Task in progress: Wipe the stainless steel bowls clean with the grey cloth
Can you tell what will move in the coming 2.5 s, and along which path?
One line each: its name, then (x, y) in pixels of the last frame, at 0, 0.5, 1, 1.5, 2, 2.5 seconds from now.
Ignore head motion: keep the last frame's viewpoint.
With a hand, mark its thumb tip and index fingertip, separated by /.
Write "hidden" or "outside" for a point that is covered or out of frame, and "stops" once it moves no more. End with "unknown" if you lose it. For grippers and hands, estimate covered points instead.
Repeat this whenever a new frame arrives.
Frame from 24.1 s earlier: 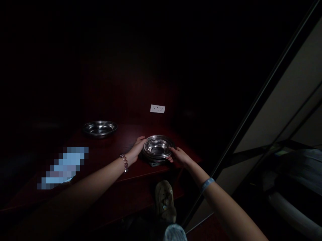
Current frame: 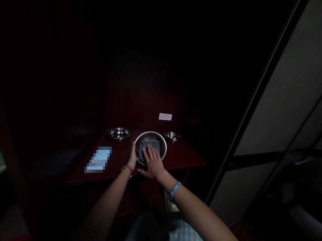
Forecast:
grey cloth: (149, 149) (148, 155) (146, 154) (148, 153) (151, 150) (159, 143)
right hand: (139, 167)/(145, 148) (131, 177)/(141, 153) (145, 167)/(139, 157) (148, 160)/(147, 158) (150, 160)/(146, 157) (162, 150)/(158, 148)

